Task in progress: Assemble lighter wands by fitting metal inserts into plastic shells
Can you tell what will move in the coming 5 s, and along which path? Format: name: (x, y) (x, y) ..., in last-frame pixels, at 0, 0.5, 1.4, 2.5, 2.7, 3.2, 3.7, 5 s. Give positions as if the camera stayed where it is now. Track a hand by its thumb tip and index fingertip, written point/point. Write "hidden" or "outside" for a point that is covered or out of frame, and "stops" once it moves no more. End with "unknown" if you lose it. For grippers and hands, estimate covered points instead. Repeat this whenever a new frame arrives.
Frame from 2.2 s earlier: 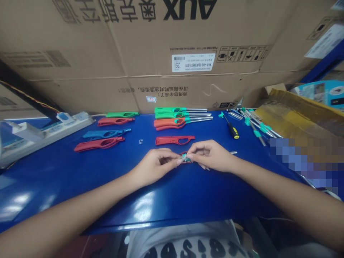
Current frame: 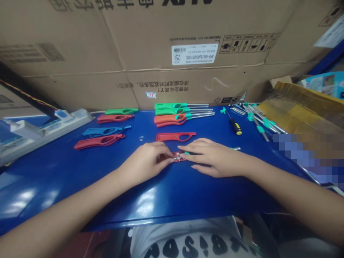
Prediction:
red lighter body with green trigger and metal wand: (180, 158) (178, 158) (180, 157) (180, 158) (179, 158) (181, 156) (187, 154) (189, 155)
left hand: (173, 159)/(174, 159) (175, 160)/(174, 161) (174, 160)/(173, 161) (176, 160)/(175, 159) (177, 160)/(177, 159) (172, 160)/(173, 154) (179, 168)/(191, 159) (178, 165)/(192, 159)
right hand: (194, 169)/(180, 160) (194, 167)/(181, 161) (193, 166)/(181, 159) (192, 164)/(182, 162) (192, 164)/(182, 161) (197, 157)/(190, 152) (195, 156)/(194, 158) (207, 155)/(210, 157)

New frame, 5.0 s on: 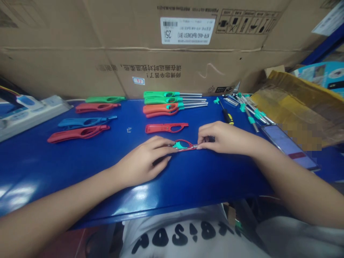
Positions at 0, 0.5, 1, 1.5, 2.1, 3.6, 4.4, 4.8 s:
red lighter body with green trigger and metal wand: (180, 147) (179, 146) (178, 146) (178, 147) (172, 148) (173, 144) (173, 155) (173, 145)
red shell cover half: (166, 128) (166, 128) (166, 128) (176, 131) (172, 138) (173, 141) (173, 152) (173, 142)
left hand: (168, 158)/(183, 151) (168, 155)/(180, 152) (168, 155)/(178, 152) (167, 154)/(178, 147) (160, 146)/(167, 137) (164, 147)/(163, 145) (172, 160)/(170, 149) (166, 151)/(165, 144)
right hand: (199, 146)/(201, 148) (197, 147)/(201, 149) (189, 139)/(185, 136) (193, 133)/(193, 133) (187, 133)/(178, 128) (183, 144)/(185, 140) (182, 155)/(176, 150) (189, 146)/(188, 143)

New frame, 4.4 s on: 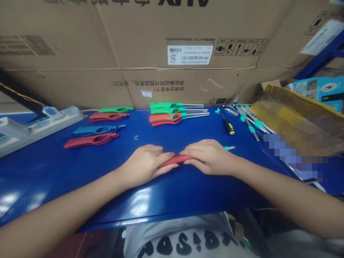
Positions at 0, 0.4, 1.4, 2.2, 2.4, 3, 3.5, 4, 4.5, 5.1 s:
red lighter body with green trigger and metal wand: (177, 161) (177, 152) (176, 149) (177, 156) (177, 148) (174, 135) (166, 104) (169, 128) (167, 127) (165, 128)
red shell cover half: (177, 158) (177, 150) (176, 148) (177, 155) (177, 146) (173, 134) (166, 103) (168, 128) (167, 126) (164, 127)
left hand: (176, 166)/(174, 156) (171, 158)/(170, 151) (167, 154)/(169, 149) (169, 161)/(168, 160) (170, 155)/(172, 144) (161, 138)/(164, 134) (158, 107)/(159, 104) (159, 133)/(162, 129) (157, 131)/(158, 128) (139, 114)/(138, 112)
right hand: (186, 162)/(180, 157) (192, 153)/(192, 150) (194, 146)/(190, 145) (191, 156)/(187, 155) (191, 146)/(189, 146) (195, 134)/(192, 128) (198, 132)/(192, 124) (201, 129)/(195, 125) (200, 130)/(193, 128) (195, 134)/(189, 134)

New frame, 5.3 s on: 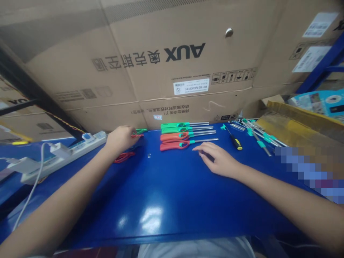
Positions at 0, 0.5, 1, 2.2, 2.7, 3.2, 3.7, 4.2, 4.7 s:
red plastic shell half: (129, 138) (134, 137) (143, 131) (185, 167) (184, 166) (184, 165) (191, 178) (190, 178) (191, 175)
red plastic shell half: (129, 137) (134, 136) (143, 129) (185, 164) (184, 163) (184, 161) (185, 162) (188, 163) (188, 162)
left hand: (138, 136)/(135, 135) (133, 140)/(132, 140) (138, 135)/(140, 135) (179, 173)/(182, 157) (178, 170)/(180, 160) (177, 170)/(179, 156) (177, 168)/(179, 161) (180, 178)/(185, 169) (177, 172)/(182, 169)
right hand: (201, 154)/(193, 152) (201, 154)/(193, 152) (201, 155)/(193, 153) (202, 170)/(196, 164) (201, 172)/(199, 167) (199, 164)/(202, 163) (202, 169)/(212, 172) (201, 172)/(199, 168) (201, 169)/(201, 168)

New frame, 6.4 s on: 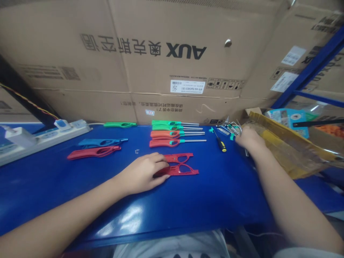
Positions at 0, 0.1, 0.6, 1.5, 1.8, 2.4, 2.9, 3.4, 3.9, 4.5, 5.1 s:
red plastic shell half: (177, 171) (177, 171) (165, 168) (166, 170) (165, 171) (167, 169) stops
metal wand insert with white wires: (239, 132) (239, 131) (214, 131) (186, 160) (187, 161) (186, 162) (183, 169) (182, 170) (181, 171) stops
left hand: (167, 175)/(170, 170) (167, 175)/(170, 170) (155, 173)/(158, 167) (172, 176)/(165, 168) (171, 178)/(162, 172) (166, 169)/(163, 168) (164, 166)/(165, 165) (161, 168)/(163, 167) (161, 167)/(163, 166) (162, 167)/(162, 167) (164, 169)/(164, 169)
right hand: (234, 135)/(240, 130) (236, 135)/(240, 130) (211, 133)/(210, 132) (189, 162)/(186, 159) (191, 164)/(187, 163) (189, 166)/(190, 163) (186, 171)/(184, 170) (185, 170)/(184, 172) (185, 174)/(192, 181) (187, 175)/(179, 172) (182, 177)/(184, 177)

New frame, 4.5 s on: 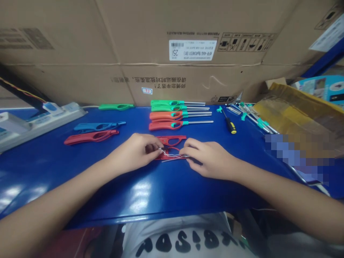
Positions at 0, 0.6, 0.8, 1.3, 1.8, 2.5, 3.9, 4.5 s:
red plastic shell half: (169, 154) (170, 156) (170, 156) (169, 156) (171, 157) (178, 159) (178, 157) (182, 156)
metal wand insert with white wires: (182, 156) (182, 157) (183, 156) (183, 155) (182, 156) (186, 158) stops
left hand: (163, 151)/(163, 151) (165, 153)/(165, 153) (166, 153)/(168, 153) (164, 154)/(168, 155) (165, 156)/(165, 160) (172, 164)/(178, 155) (166, 168)/(180, 160) (166, 169)/(182, 161)
right hand: (190, 159)/(182, 156) (185, 161)/(187, 161) (185, 157)/(186, 158) (186, 157)/(186, 156) (186, 157)/(184, 156) (186, 155)/(185, 157) (191, 160)/(193, 161) (192, 161)/(190, 161)

